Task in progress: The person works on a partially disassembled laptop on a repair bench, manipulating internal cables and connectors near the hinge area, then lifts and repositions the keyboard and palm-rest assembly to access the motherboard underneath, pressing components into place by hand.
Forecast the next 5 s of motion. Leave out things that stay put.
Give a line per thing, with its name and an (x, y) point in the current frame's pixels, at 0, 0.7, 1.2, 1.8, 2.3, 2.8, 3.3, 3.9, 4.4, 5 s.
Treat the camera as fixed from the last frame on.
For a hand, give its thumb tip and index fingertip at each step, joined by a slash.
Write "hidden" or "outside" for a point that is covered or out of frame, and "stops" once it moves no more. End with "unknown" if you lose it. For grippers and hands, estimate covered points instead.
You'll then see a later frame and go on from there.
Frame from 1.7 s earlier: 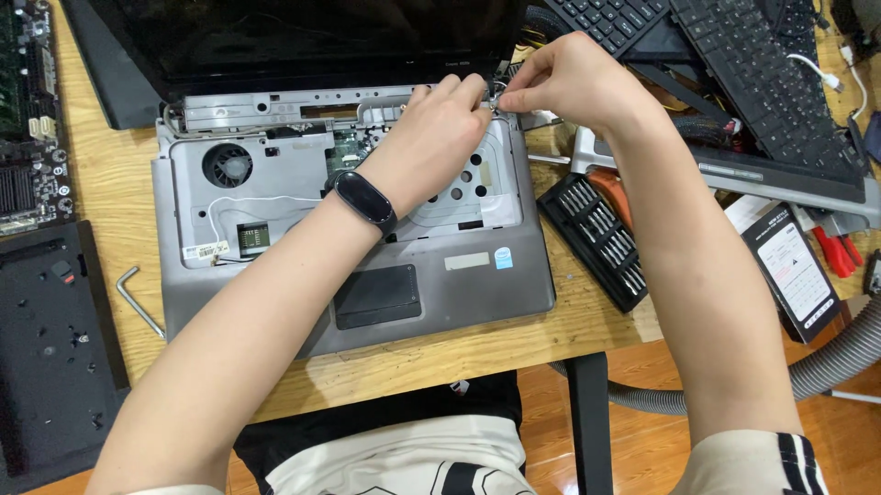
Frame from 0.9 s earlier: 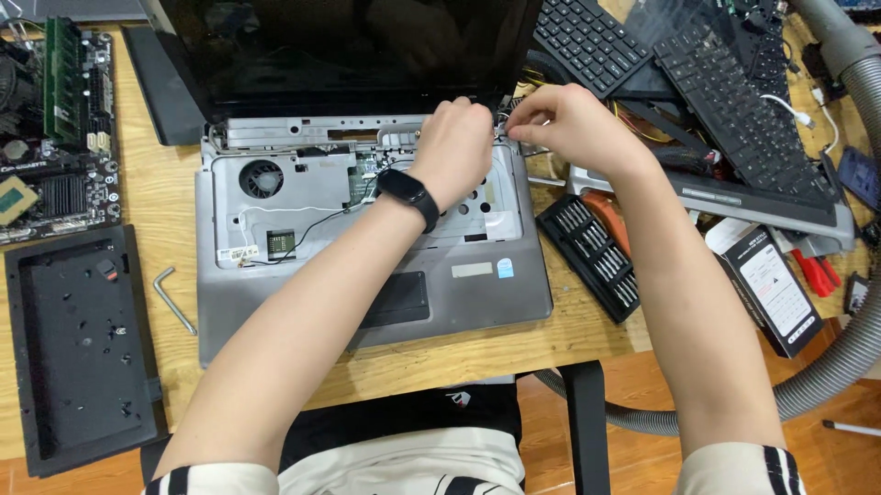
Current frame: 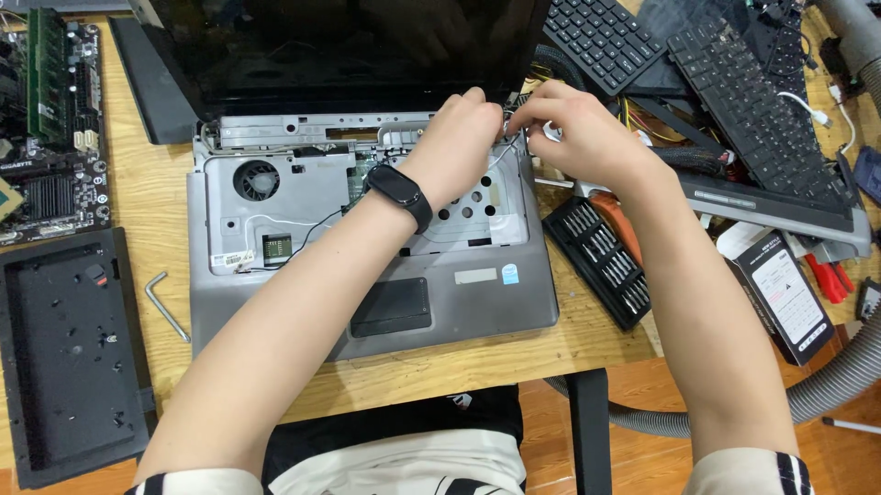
thin white antenna wire: (317, 221) (317, 226) (318, 224) (329, 197) (329, 207) (326, 207) (324, 210) (322, 208) (472, 146) (291, 202)
thin black antenna wire: (324, 220) (323, 213) (317, 220) (320, 218) (318, 216) (318, 215) (316, 216) (317, 222) (471, 141) (470, 136)
left hand: (475, 141)/(493, 134) (483, 143)/(495, 137) (485, 143)/(497, 139) (468, 145)/(483, 131) (485, 140)/(483, 126) (490, 142)/(487, 133) (478, 144)/(483, 132) (473, 127)/(484, 122) (447, 153)/(451, 139) (446, 128)/(458, 130)
right hand: (531, 139)/(512, 130) (523, 139)/(509, 126) (515, 144)/(511, 127) (511, 137)/(514, 123) (510, 129)/(512, 117) (510, 128)/(512, 119) (510, 123)/(512, 97) (507, 135)/(511, 106) (507, 147)/(504, 126) (485, 133)/(486, 122)

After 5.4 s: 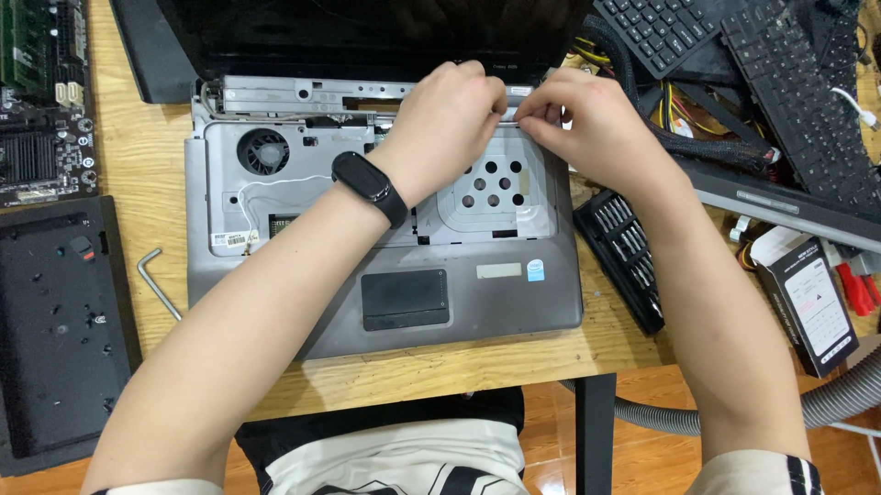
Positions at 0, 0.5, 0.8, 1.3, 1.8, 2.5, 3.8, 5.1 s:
thin white antenna wire: (310, 177) (315, 179) (321, 182) (318, 182) (481, 136) (467, 138) (455, 134) (428, 136)
thin black antenna wire: (507, 124) hidden hidden hidden (421, 197) (446, 233) (451, 225) (426, 195)
left hand: (494, 115)/(495, 112) (495, 114)/(495, 114) (492, 115)/(497, 114) (498, 146)/(505, 129) (460, 138)/(463, 131) (448, 136)/(464, 132) (439, 141)/(438, 130) (407, 139)/(414, 132)
right hand: (523, 126)/(524, 112) (522, 121)/(523, 110) (524, 123)/(525, 111) (522, 147)/(519, 127) (512, 147)/(514, 135) (482, 138)/(480, 125) (473, 144)/(474, 132) (449, 144)/(448, 131)

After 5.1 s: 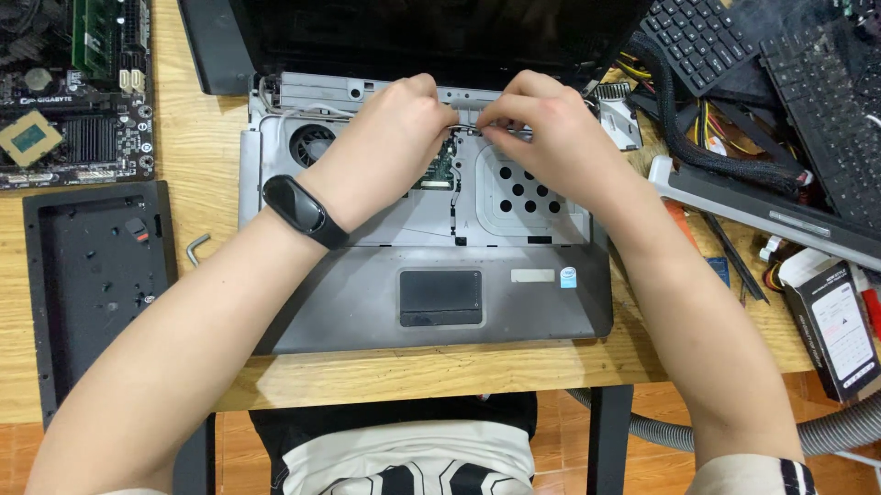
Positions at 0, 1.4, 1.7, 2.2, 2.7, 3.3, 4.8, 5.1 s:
thin white antenna wire: (465, 128) (459, 131) (457, 134) (455, 136) (446, 177) (440, 146) (469, 26) (493, 23)
thin black antenna wire: (460, 186) (465, 138) (456, 176) (460, 231) (454, 198) (449, 152) (485, 28) (504, 33)
left hand: (445, 130)/(451, 124) (438, 168)/(438, 165) (443, 157)/(448, 119) (455, 199)/(442, 161) (476, 272)/(449, 275) (437, 209)/(408, 182) (486, 55)/(485, 64) (508, 67)/(506, 70)
right hand: (486, 136)/(485, 124) (501, 135)/(491, 124) (515, 120)/(497, 116) (514, 122)/(495, 114) (496, 150)/(484, 124) (511, 112)/(497, 102) (497, 115)/(498, 100) (496, 131)/(499, 116)

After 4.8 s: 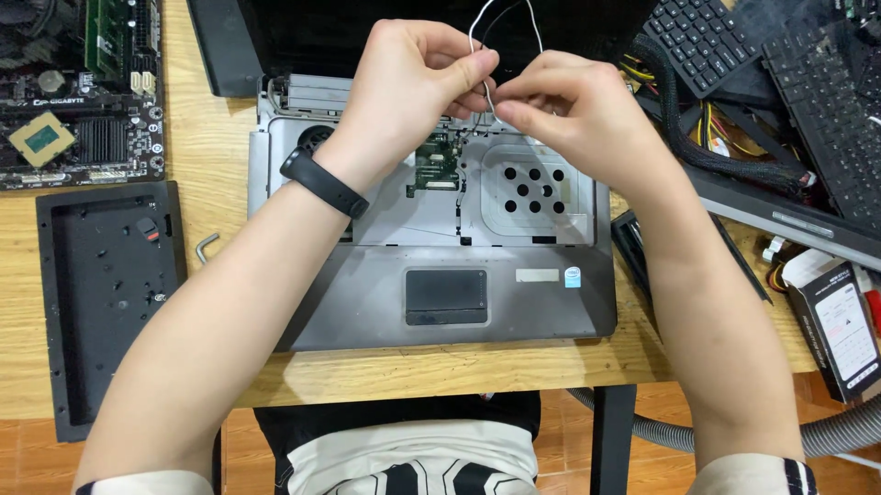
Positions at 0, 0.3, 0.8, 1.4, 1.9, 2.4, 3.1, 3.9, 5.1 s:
thin white antenna wire: (475, 25) (498, 22) (495, 24) (479, 26) (472, 36) (477, 43) (461, 39) (481, 36) (459, 39)
thin black antenna wire: (490, 28) (510, 32) (501, 41) (474, 55) (466, 74) (467, 80) (467, 71) (484, 71) (464, 62)
left hand: (490, 54)/(490, 63) (512, 66)/(511, 69) (471, 302)/(482, 194) (440, 352)/(504, 244) (445, 352)/(502, 247) (444, 354)/(502, 243) (444, 354)/(506, 242) (473, 242)/(479, 198) (557, 121)/(557, 124)
right hand: (502, 114)/(503, 99) (500, 130)/(503, 115) (496, 110)/(497, 96) (481, 118)/(480, 104) (485, 131)/(478, 116) (477, 135)/(476, 119) (478, 126)/(480, 114) (613, 107)/(614, 90) (599, 154)/(604, 144)

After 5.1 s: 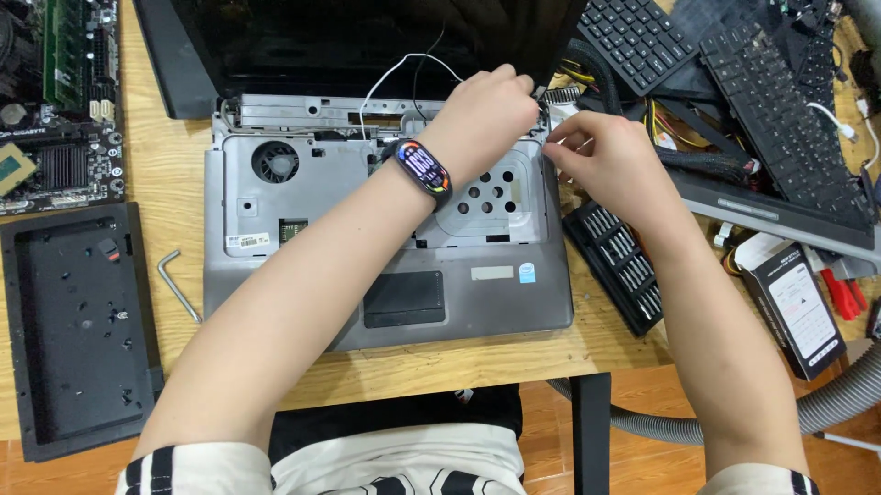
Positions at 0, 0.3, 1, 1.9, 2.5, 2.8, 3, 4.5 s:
thin white antenna wire: (410, 55) (409, 54) (413, 56) (407, 56) (409, 36) (409, 40) (417, 51) (454, 1)
thin black antenna wire: (417, 76) (408, 79) (398, 78) (397, 77) (391, 69) (387, 72) (396, 76) (433, 120)
left hand: (509, 125)/(510, 127) (513, 126)/(513, 117) (512, 143)/(512, 135) (521, 136)/(516, 130) (517, 126)/(513, 112) (513, 120)/(519, 107) (529, 134)/(530, 115) (427, 137)/(428, 117)
right hand: (548, 152)/(554, 143) (542, 155)/(555, 145) (538, 159)/(551, 149) (537, 152)/(553, 141) (536, 151)/(551, 139) (534, 151)/(549, 141) (536, 151)/(550, 140) (513, 346)/(494, 293)

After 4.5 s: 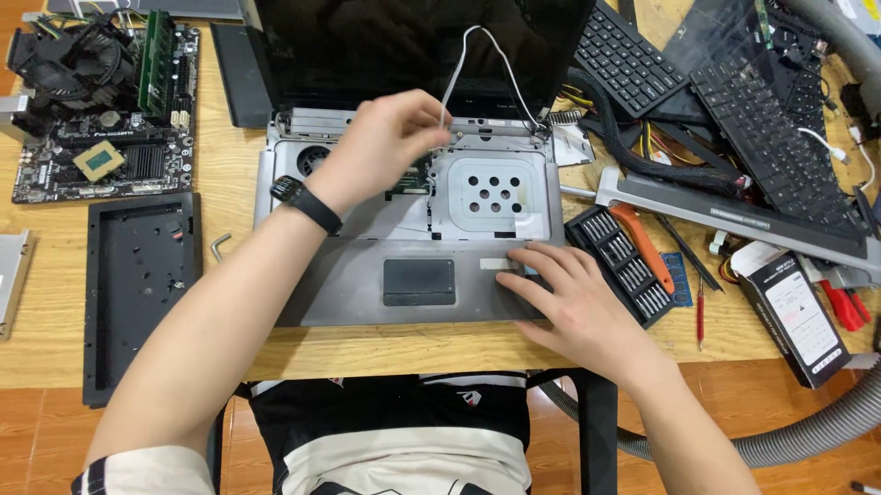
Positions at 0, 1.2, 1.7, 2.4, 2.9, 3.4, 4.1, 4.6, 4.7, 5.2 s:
gray laptop palm-rest assembly: (410, 231) (416, 222) (418, 222) (418, 223) (425, 224) (426, 224) (425, 224) (433, 224) (435, 224) (441, 216)
thin white antenna wire: (471, 29) (459, 63) (449, 78) (461, 56) (492, 25) (498, 16) (497, 21) (496, 18) (499, 18) (504, 4)
thin black antenna wire: (512, 99) (512, 99) (512, 99) (512, 99) (469, 127) (468, 127) (474, 128) (484, 133) (487, 133) (490, 127)
left hand: (447, 137)/(447, 122) (440, 183)/(465, 155) (445, 156)/(432, 164) (443, 156)/(459, 143) (458, 124)/(454, 122) (458, 133)/(456, 131) (456, 143)/(456, 140) (468, 143)/(459, 137) (473, 141)/(461, 137) (471, 127)/(458, 121)
right hand: (521, 326)/(503, 275) (547, 313)/(546, 273) (547, 310)/(548, 273) (547, 313)/(547, 276) (550, 309)/(597, 313) (540, 302)/(558, 291) (497, 282)/(491, 249) (482, 264)/(481, 245) (481, 262)/(480, 243) (486, 256)/(485, 238)

